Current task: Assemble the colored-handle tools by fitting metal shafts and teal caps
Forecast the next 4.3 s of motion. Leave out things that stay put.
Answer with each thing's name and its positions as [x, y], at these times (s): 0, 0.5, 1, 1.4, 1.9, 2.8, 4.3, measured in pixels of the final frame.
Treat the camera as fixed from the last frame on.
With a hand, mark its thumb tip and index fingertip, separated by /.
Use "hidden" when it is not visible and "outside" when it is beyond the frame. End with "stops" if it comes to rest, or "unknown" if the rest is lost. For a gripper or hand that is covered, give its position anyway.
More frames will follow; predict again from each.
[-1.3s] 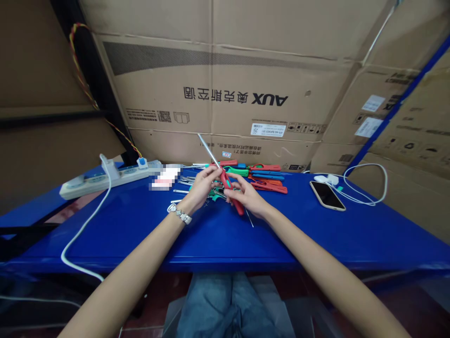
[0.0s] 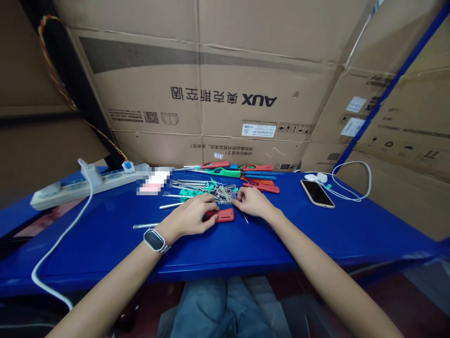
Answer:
small thin screwdriver: [241, 208] [233, 187] [228, 190] [231, 187] [238, 186] [234, 186] hidden
left hand: [217, 216]/[219, 215] [222, 221]/[220, 217] [220, 221]/[219, 217] [221, 219]/[218, 217] [221, 219]/[217, 217] [223, 219]/[219, 217] [242, 184]/[232, 185]
right hand: [233, 201]/[239, 201] [228, 186]/[235, 188] [221, 194]/[229, 193] [221, 189]/[231, 187] [227, 181]/[233, 189] [224, 184]/[231, 187] [219, 193]/[228, 188]

